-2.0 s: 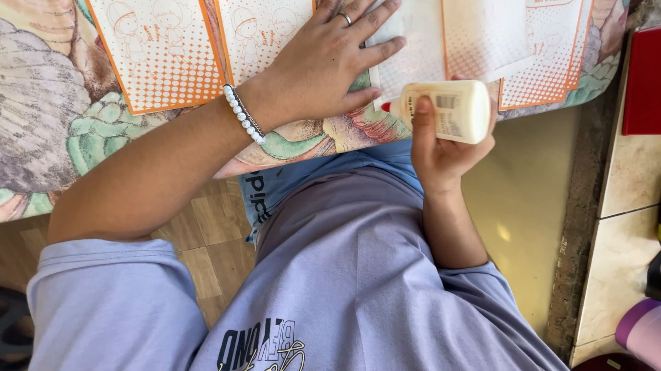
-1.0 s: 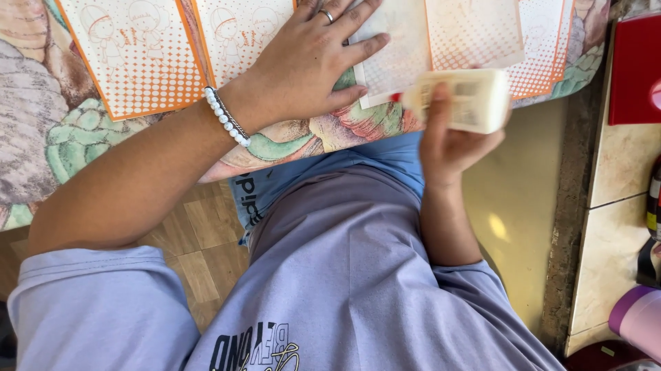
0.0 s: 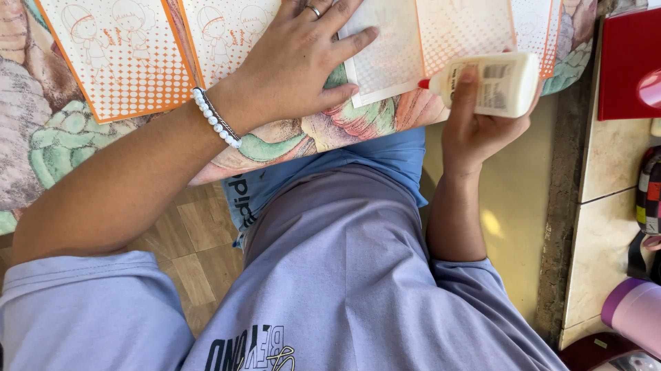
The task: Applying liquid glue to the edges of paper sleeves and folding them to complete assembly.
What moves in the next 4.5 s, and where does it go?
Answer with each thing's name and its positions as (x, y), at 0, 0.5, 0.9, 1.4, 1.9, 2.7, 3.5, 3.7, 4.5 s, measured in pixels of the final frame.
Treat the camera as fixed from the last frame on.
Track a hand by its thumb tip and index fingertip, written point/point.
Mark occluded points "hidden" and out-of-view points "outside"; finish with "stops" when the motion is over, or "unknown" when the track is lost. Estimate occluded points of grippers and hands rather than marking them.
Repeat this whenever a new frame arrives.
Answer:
white glue bottle with red tip: (487, 85) (429, 101) (524, 91) (551, 112) (642, 143) (414, 83) (470, 77) (467, 77) (449, 77)
orange and white Waffle Haus paper sleeve: (421, 39) (421, 39) (412, 38) (393, 39) (391, 21) (397, 19) stops
left hand: (355, 89)/(374, 30) (358, 91)/(374, 28) (359, 66)/(366, 30) (337, 60)/(356, 43) (338, 50)/(361, 25) (349, 76)/(347, 17) (344, 76)/(345, 18) stops
right hand: (474, 66)/(503, 61) (409, 93)/(452, 73) (512, 76)/(567, 80) (549, 102)/(598, 97) (610, 182)/(635, 183) (393, 78)/(432, 59) (458, 62)/(488, 56) (452, 61)/(471, 64) (431, 65)/(463, 53)

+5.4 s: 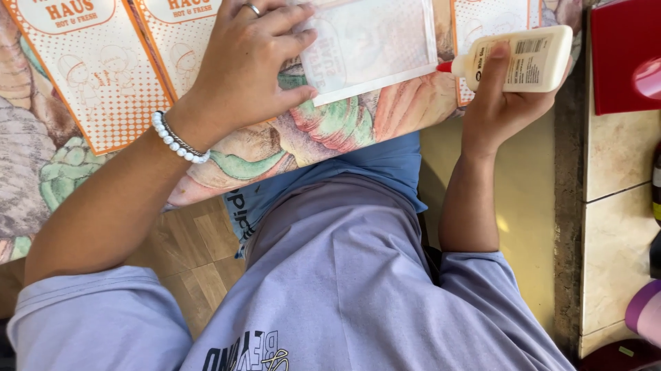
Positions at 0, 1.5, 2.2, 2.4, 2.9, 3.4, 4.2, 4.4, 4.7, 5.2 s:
white glue bottle with red tip: (513, 61) (618, 183) (622, 186) stops
orange and white Waffle Haus paper sleeve: (367, 37) (357, 22) (366, 32) (391, 62) (400, 77) (386, 70) (400, 113) (413, 115) (417, 116) (406, 147)
left hand: (314, 95)/(313, 38) (330, 34)/outside (312, 44)/outside (335, 103)/(383, 88) (370, 52)/(373, 9) (359, 65)/(354, 38) (370, 151)/(350, 99) (393, 112)/(382, 85) (389, 115)/(381, 104) (376, 113)/(369, 104)
right hand: (500, 47)/(516, 46) (631, 176)/outside (569, 56)/(605, 21) (550, 82)/(573, 56) (540, 102)/(560, 83) (538, 98)/(556, 81) (435, 88)/(551, 27) (433, 114)/(551, 52) (465, 116)/(582, 66) (471, 116)/(567, 66)

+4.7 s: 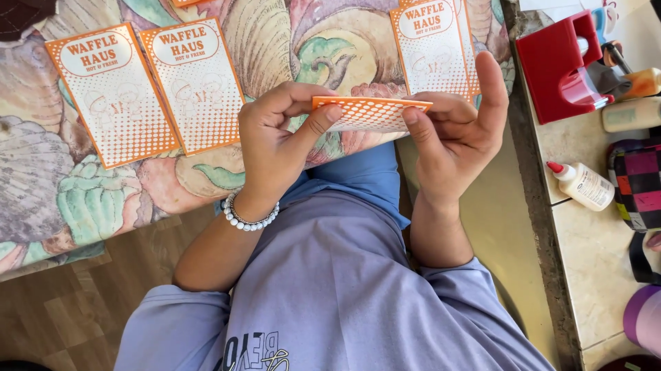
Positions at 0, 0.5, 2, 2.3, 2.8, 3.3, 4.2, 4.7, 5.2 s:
orange and white Waffle Haus paper sleeve: (370, 113) (362, 138) (372, 131) (370, 129) (343, 128) (377, 117) (374, 125) (337, 96) (329, 99)
left hand: (339, 106)/(333, 100) (327, 105)/(321, 98) (340, 128)/(337, 125) (335, 132)/(331, 132) (268, 144)/(277, 99) (304, 104)/(295, 99) (301, 101)/(295, 102) (315, 127)/(309, 87) (324, 141)/(314, 91)
right hand: (408, 111)/(488, 64) (411, 110)/(475, 63) (393, 140)/(486, 55) (411, 119)/(509, 49) (391, 138)/(436, 64) (461, 94)/(542, 33) (462, 86)/(545, 36) (375, 50)/(375, 35) (322, 101)/(313, 62)

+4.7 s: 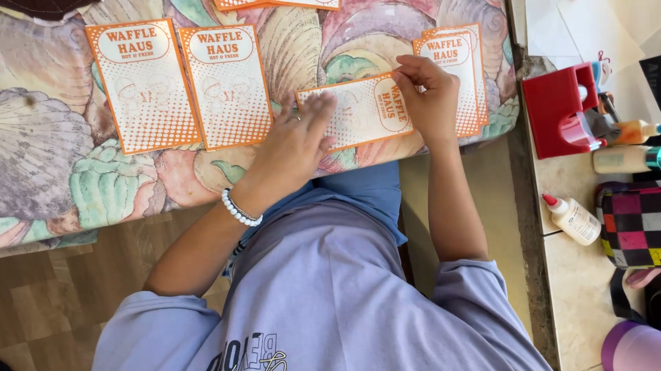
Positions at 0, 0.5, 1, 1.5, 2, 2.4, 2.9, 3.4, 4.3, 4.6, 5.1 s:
white glue bottle with red tip: (573, 220) (573, 220) (573, 220) (573, 220) (573, 220) (573, 220) (573, 220) (573, 220) (565, 205) (567, 200) (475, 160)
orange and white Waffle Haus paper sleeve: (356, 111) (347, 112) (353, 109) (382, 145) (453, 90) (447, 92) stops
orange and white Waffle Haus paper sleeve: (226, 88) (226, 88) (226, 88) (226, 88) (230, 85) (244, 84) (324, 65) (362, 75) (349, 93) stops
left hand: (336, 138)/(334, 101) (341, 152)/(337, 105) (341, 148)/(329, 92) (382, 191)/(340, 122) (258, 150)/(252, 111) (281, 136)/(295, 110) (362, 114)/(394, 88) (330, 119)/(351, 90) (304, 114)/(304, 115) (306, 117)/(302, 119) (310, 117)/(307, 116)
right hand: (397, 74)/(400, 61) (344, 114)/(339, 77) (395, 97)/(396, 69) (380, 187)/(426, 156) (477, 108)/(537, 75) (455, 107)/(515, 82) (350, 112)/(365, 82) (406, 117)/(468, 92) (560, 222)/(572, 209) (563, 204)/(578, 197) (474, 152)/(506, 128)

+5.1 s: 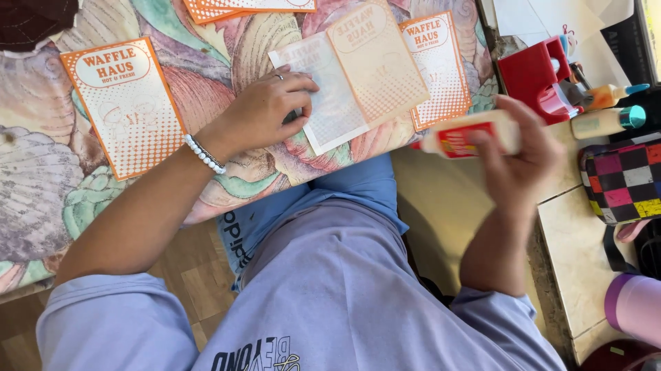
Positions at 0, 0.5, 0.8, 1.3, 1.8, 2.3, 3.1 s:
white glue bottle with red tip: (471, 136) (394, 132) (369, 133) (374, 123) (374, 127) (383, 122) (370, 130)
left hand: (303, 116)/(301, 115) (312, 141)/(303, 119) (312, 145)/(301, 117) stops
right hand: (469, 128)/(497, 102) (368, 139)/(390, 132) (347, 133)/(359, 137) (354, 121)/(366, 133) (356, 123)/(366, 128) (369, 117)/(377, 122) (359, 124)/(371, 122)

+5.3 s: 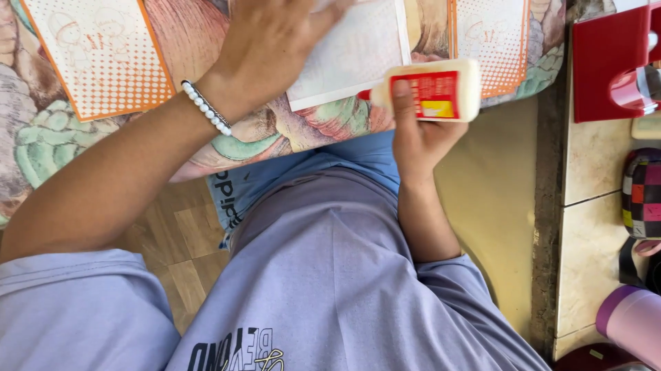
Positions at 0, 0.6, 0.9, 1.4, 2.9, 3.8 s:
white glue bottle with red tip: (427, 92) (374, 89) (349, 97) (353, 94) (449, 69) (496, 70)
orange and white Waffle Haus paper sleeve: (346, 43) (335, 35) stops
left hand: (309, 23)/(336, 11) (290, 96)/(315, 35) (292, 99)/(316, 35) (292, 97)/(316, 34) (290, 99)/(317, 34) (285, 101)/(312, 37)
right hand: (401, 80)/(429, 62) (345, 84)/(371, 67) (322, 92)/(349, 71) (328, 87)/(351, 71) (422, 55)/(433, 61) (477, 56)/(494, 54)

